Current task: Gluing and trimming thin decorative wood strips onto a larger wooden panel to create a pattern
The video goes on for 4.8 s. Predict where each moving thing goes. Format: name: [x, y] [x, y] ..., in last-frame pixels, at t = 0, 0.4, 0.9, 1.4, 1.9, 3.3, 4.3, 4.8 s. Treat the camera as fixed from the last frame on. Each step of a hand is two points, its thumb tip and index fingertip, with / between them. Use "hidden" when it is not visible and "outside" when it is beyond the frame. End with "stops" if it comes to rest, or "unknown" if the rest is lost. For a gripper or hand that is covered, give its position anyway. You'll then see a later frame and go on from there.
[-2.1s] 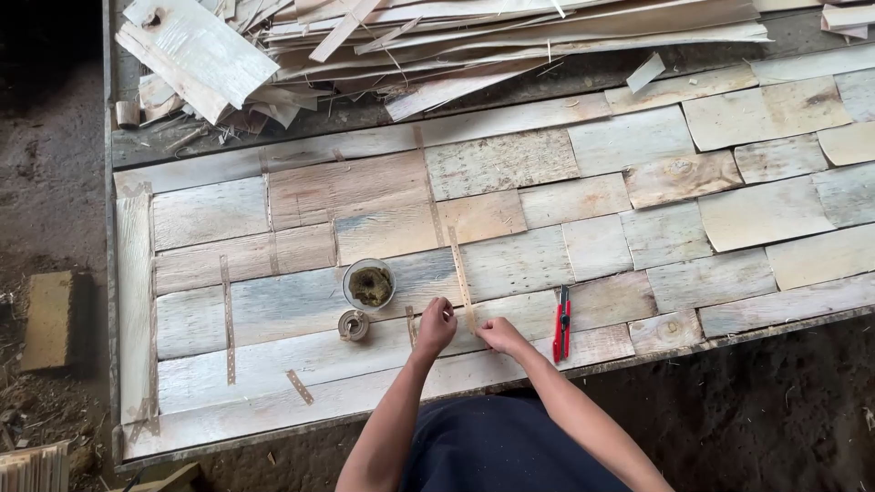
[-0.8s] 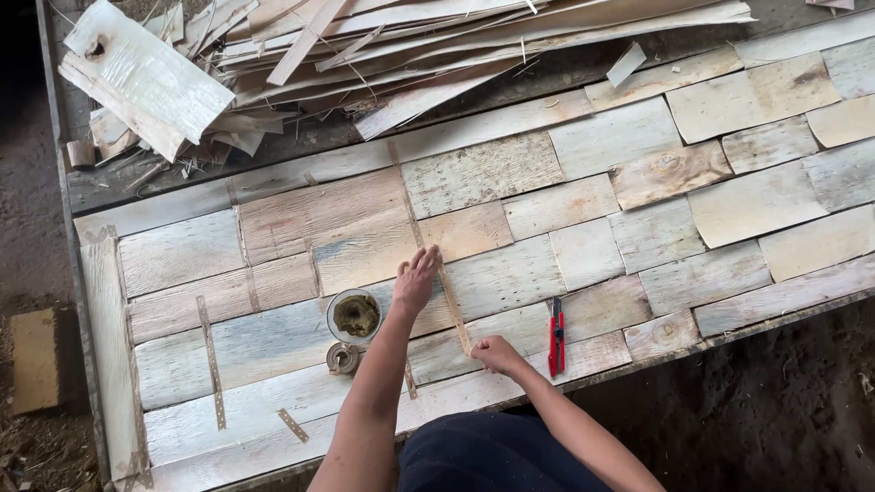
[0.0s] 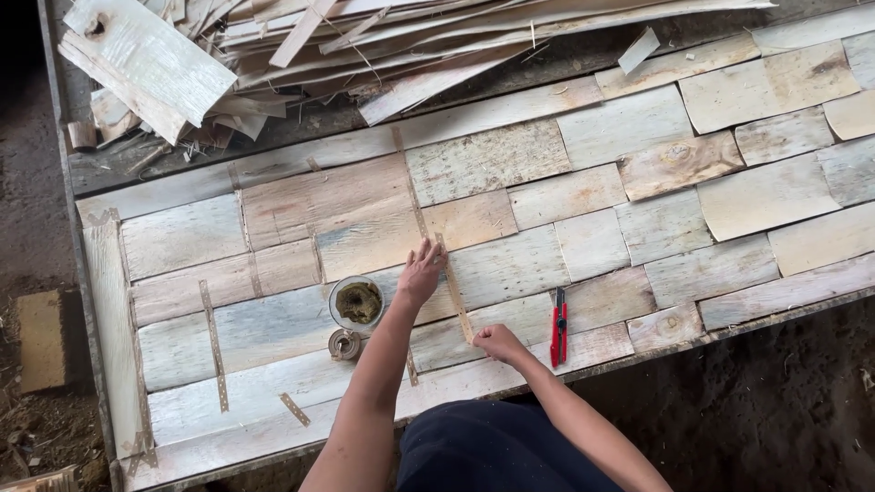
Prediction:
left hand: [432, 276]/[447, 257] [433, 276]/[447, 259] [432, 283]/[447, 266] [435, 295]/[451, 280] [441, 306]/[455, 293] [447, 348]/[467, 332] [458, 371]/[472, 351] [458, 372]/[473, 352]
right hand: [471, 343]/[476, 347] [472, 344]/[475, 347] [471, 343]/[474, 348] [469, 344]/[472, 348] [469, 346]/[472, 349] [472, 346]/[473, 345] [485, 343]/[465, 326] [476, 343]/[459, 323]

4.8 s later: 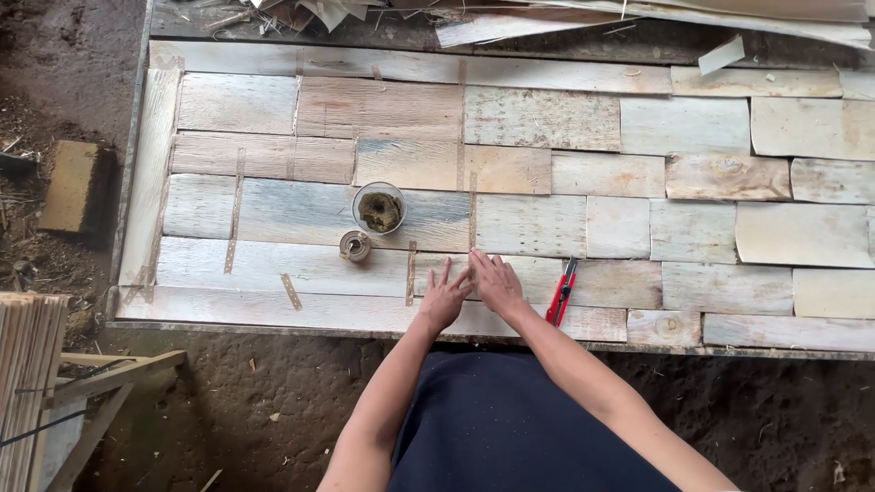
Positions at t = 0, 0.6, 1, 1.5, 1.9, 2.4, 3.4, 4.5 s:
red utility knife: [561, 294] [561, 294] [561, 294] [561, 294] [561, 294] [561, 294] [564, 291] [580, 304]
roll of brown paper tape: [355, 246] [355, 246] [355, 246] [355, 246] [355, 246] [355, 246] [355, 245] [351, 216]
left hand: [455, 299]/[474, 286] [455, 298]/[474, 284] [455, 297]/[475, 282] [454, 296]/[475, 283] [455, 298]/[474, 286] [461, 300]/[473, 293] [366, 259]/[355, 230] [365, 217]/[355, 205]
right hand: [480, 278]/[470, 255] [482, 267]/[468, 253] [478, 262]/[468, 252] [476, 234]/[467, 208] [476, 226]/[469, 198] [476, 266]/[476, 265] [547, 312]/[570, 305] [561, 318]/[577, 317]

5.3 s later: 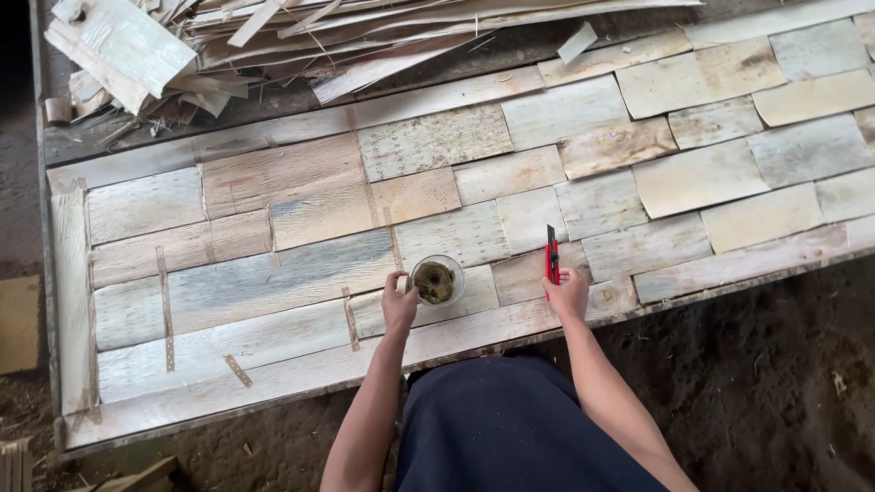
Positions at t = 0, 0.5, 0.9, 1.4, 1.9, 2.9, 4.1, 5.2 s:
roll of brown paper tape: [405, 286] [391, 287] [400, 290] [390, 281] [391, 275] [410, 284] [400, 298] [397, 294]
left hand: [415, 291]/[410, 276] [398, 274]/[385, 276] [390, 277]/[389, 267] [382, 259]/[384, 256] [387, 258]/[395, 251] [420, 300]/[412, 268] [409, 302]/[404, 285] [406, 300]/[402, 280]
right hand: [544, 280]/[558, 274] [557, 259]/[574, 247] [442, 276]/[438, 256] [396, 283]/[397, 269] [391, 259]/[398, 256] [404, 281]/[410, 254] [399, 294]/[403, 260] [398, 296]/[402, 262]

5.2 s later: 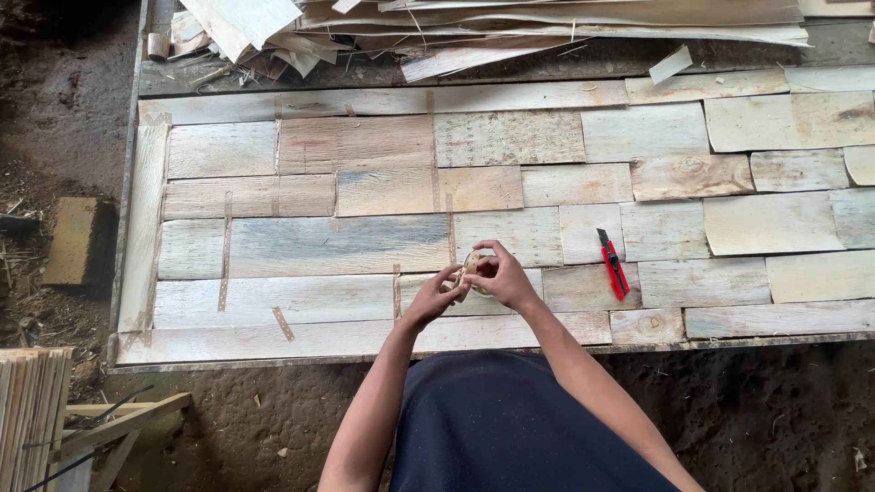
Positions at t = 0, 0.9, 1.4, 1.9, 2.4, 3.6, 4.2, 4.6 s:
roll of brown paper tape: [459, 280] [458, 261] [455, 256] [456, 253] [452, 251] [418, 257] [403, 249] [396, 254]
left hand: [468, 288]/[465, 267] [467, 260]/[468, 251] [463, 254]/[465, 249] [461, 248]/[464, 248] [458, 253]/[461, 244] [424, 257]/[430, 256] [405, 245]/[420, 249] [398, 248]/[414, 250]
right hand: [464, 282]/[472, 250] [463, 262]/[471, 233] [464, 246]/[471, 221] [462, 247]/[470, 217] [459, 247]/[468, 221] [422, 259]/[436, 233] [409, 248]/[426, 226] [400, 248]/[420, 224]

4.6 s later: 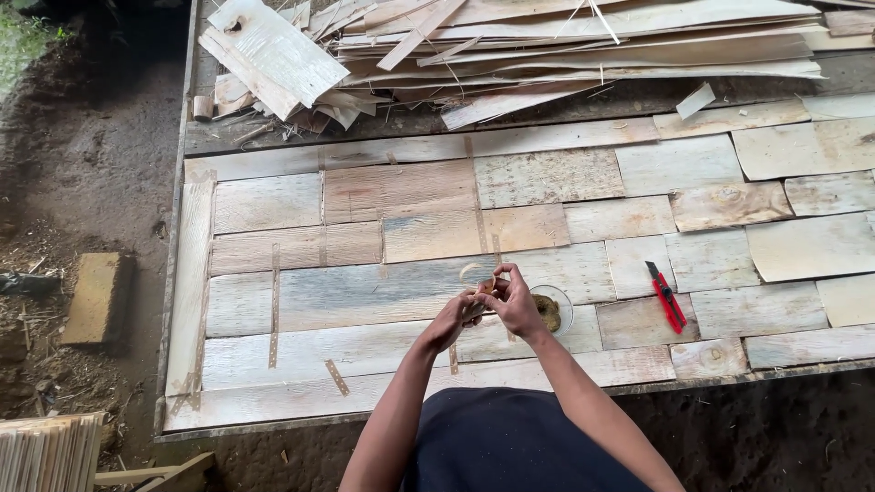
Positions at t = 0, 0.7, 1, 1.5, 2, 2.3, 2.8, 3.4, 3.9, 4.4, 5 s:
roll of brown paper tape: [474, 303] [403, 314] stops
perforated brown tape strip: hidden [493, 286] [485, 291] [454, 295] [441, 294] [451, 285] [493, 288] [524, 302] [527, 309] stops
left hand: [475, 297]/[488, 298] [417, 316]/[401, 301] [437, 292]/[443, 305] [452, 276]/[456, 268] [413, 259]/[415, 252] [415, 261]/[409, 255] [457, 272]/[451, 267] [478, 280]/[466, 265] [551, 340]/[556, 309] [552, 348]/[549, 309] [550, 346]/[548, 307]
right hand: [475, 296]/[493, 272] [477, 302]/[491, 270] [466, 316]/[477, 277] [464, 332]/[471, 280] [470, 327]/[466, 320] [490, 307]/[489, 299] [538, 304]/[538, 300] [557, 315]/[554, 312] [552, 314]/[555, 310] [565, 313]/[558, 318] [562, 316]/[554, 326]

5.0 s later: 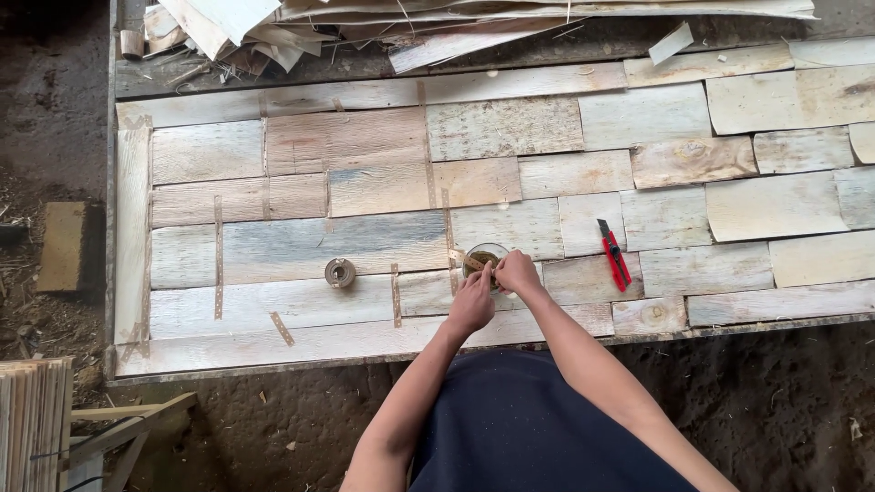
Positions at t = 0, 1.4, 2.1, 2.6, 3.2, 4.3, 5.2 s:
glass bowl with sponge: [487, 265] [487, 265] [487, 265] [487, 265] [487, 265] [488, 264] [404, 277]
perforated brown tape strip: [473, 262] [484, 268] [484, 269] [490, 269] [510, 274] [566, 240] [482, 243]
left hand: [488, 301]/[489, 263] [482, 299]/[488, 260] [484, 300]/[489, 262] [483, 299]/[489, 262] [487, 297]/[492, 260] [501, 287]/[496, 289] [450, 247]/[450, 242]
right hand: [501, 272]/[493, 282] [509, 273]/[506, 273] [502, 274]/[503, 276] [514, 280]/[515, 281] [539, 284]/[541, 285] [578, 246]/[573, 248] [492, 206]/[501, 244]

